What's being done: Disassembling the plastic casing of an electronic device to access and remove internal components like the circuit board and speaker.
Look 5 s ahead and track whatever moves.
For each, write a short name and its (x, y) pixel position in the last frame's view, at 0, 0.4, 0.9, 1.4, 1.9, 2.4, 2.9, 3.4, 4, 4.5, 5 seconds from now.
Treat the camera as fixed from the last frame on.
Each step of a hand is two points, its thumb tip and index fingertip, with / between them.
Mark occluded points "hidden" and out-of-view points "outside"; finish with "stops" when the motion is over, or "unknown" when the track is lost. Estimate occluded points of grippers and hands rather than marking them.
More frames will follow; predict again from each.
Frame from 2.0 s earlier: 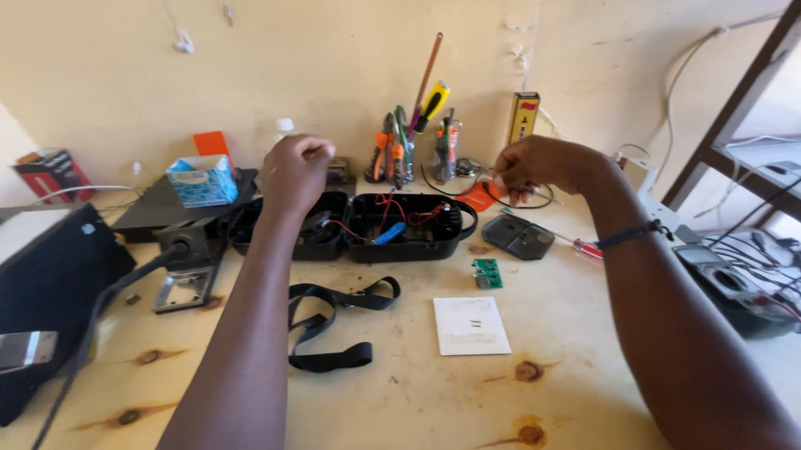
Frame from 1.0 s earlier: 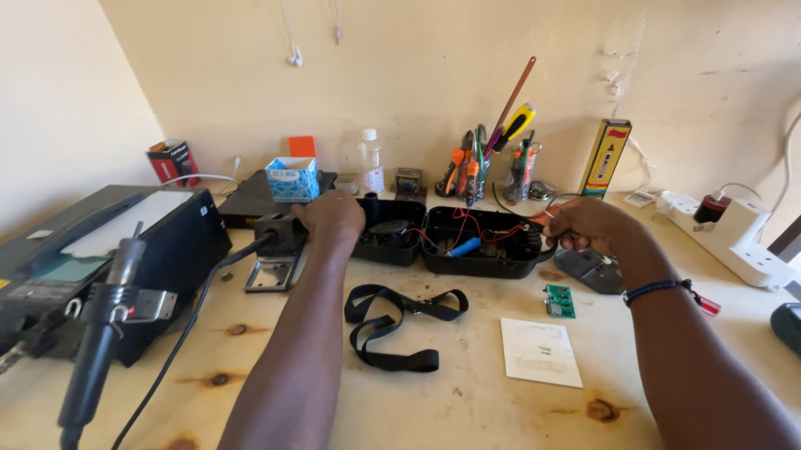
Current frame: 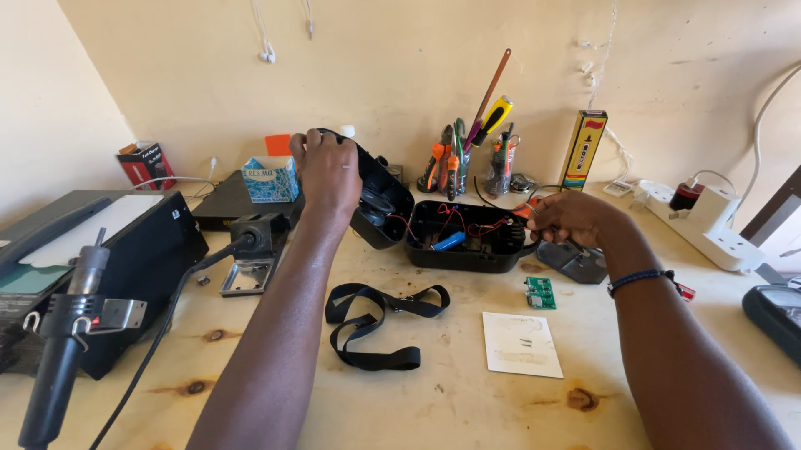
black plastic casing front half (speaker side): (373, 198) (377, 198) (384, 194) (377, 194) (380, 192) (375, 193) (375, 192) (374, 191) (375, 191) (380, 189) (388, 189)
black plastic casing back half (battery and wires): (466, 238) (465, 237) (482, 234) stops
round metal speaker driver: (374, 207) (378, 205) (383, 201) (388, 204) (396, 206) (390, 207) (391, 206) (391, 206) (390, 207) (398, 205) (399, 204)
thin metal tweezers: hidden hidden hidden (429, 227) (442, 217) hidden hidden hidden hidden hidden (569, 229)
left hand: (340, 165)/(346, 165) (352, 158)/(367, 151) (357, 163)/(376, 154) (344, 175)/(370, 162) (343, 174)/(369, 171) (342, 171)/(365, 177) (341, 175)/(366, 178) (341, 176)/(364, 178) (348, 173)/(370, 176) (352, 168)/(373, 170) (354, 169)/(351, 132)
right hand: (532, 227)/(530, 221) (529, 226)/(529, 220) (469, 174)/(469, 164) (404, 195)/(393, 190) (411, 197)/(408, 192) (396, 205)/(395, 189) (391, 215)/(386, 189) (397, 220)/(388, 189) (396, 220)/(391, 197) (405, 219)/(400, 187) (564, 209)/(556, 208)

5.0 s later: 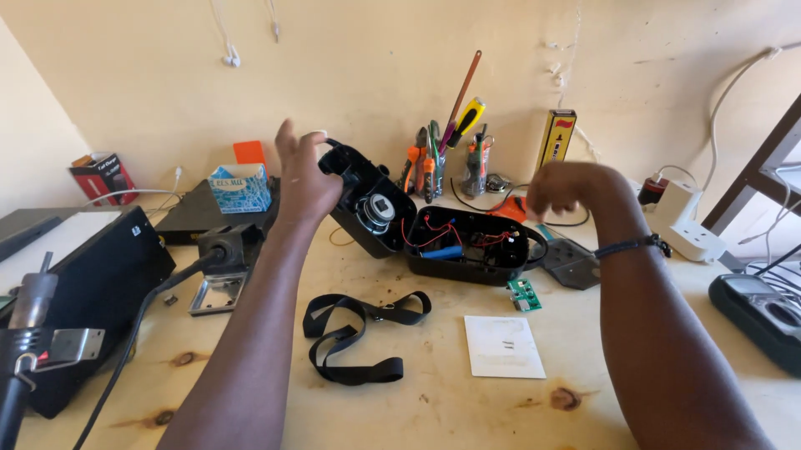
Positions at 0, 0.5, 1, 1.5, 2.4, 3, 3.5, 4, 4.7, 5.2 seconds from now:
black plastic casing front half (speaker side): (363, 200) (354, 205) (341, 219) (345, 223) (383, 173) (369, 172) (338, 199) (342, 200) (331, 199) (311, 197)
black plastic casing back half (battery and wires): (467, 246) (468, 231) (460, 237) (459, 235) (466, 237) (459, 231) (444, 222) (401, 208) (376, 214) (350, 206)
round metal speaker driver: (377, 211) (372, 216) (363, 221) (363, 223) (375, 210) (383, 199) (347, 214) hidden hidden hidden
thin metal tweezers: (546, 229) (551, 219) hidden hidden (541, 220) (546, 213) (517, 180) hidden hidden hidden
left hand: (328, 177)/(323, 139) (320, 173)/(308, 156) (322, 191)/(306, 187) (321, 196)/(302, 193) (414, 182)/(359, 138) (388, 213)/(346, 183) (372, 208)/(327, 205) (368, 200)/(330, 197) (339, 185)/(324, 189) (306, 175)/(318, 194)
right hand: (540, 209)/(532, 208) (515, 203)/(521, 204) (505, 221)/(505, 217) (506, 222)/(505, 216) (506, 213)/(507, 211) (503, 194)/(499, 192) (476, 157)/(483, 154) (403, 143)/(416, 119) (359, 129)/(364, 110) (365, 118)/(356, 107)

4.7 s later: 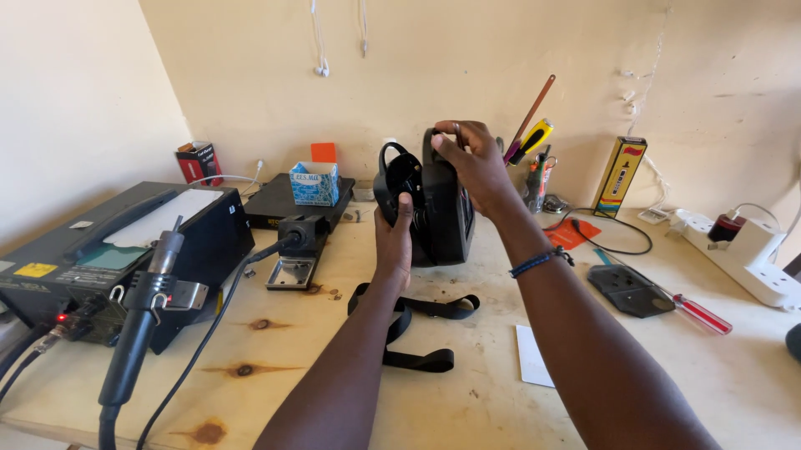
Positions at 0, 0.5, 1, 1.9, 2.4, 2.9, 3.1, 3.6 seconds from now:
black plastic casing front half (speaker side): (398, 198) (382, 193) (378, 186) (371, 180) (372, 175) (336, 86) outside outside
black plastic casing back half (battery and wires): (447, 210) (427, 201) (425, 204) (424, 190) (423, 187) (396, 101) (279, 37) outside
thin metal tweezers: hidden hidden hidden (488, 233) (483, 236) (510, 201) (524, 184) (565, 132)
left hand: (409, 184)/(391, 189) (384, 173)/(385, 192) (375, 182)/(397, 192) (399, 172)/(403, 176) (400, 180)/(398, 175) (392, 99)/(349, 81) (288, 28)/outside (2, 137)/outside
right hand: (432, 137)/(437, 121) (438, 128)/(430, 118) (454, 194)/(460, 206) (464, 173)/(464, 205) (460, 195)/(461, 199) (484, 170)/(473, 166) (498, 151)/(487, 157) (520, 120)/(508, 125)

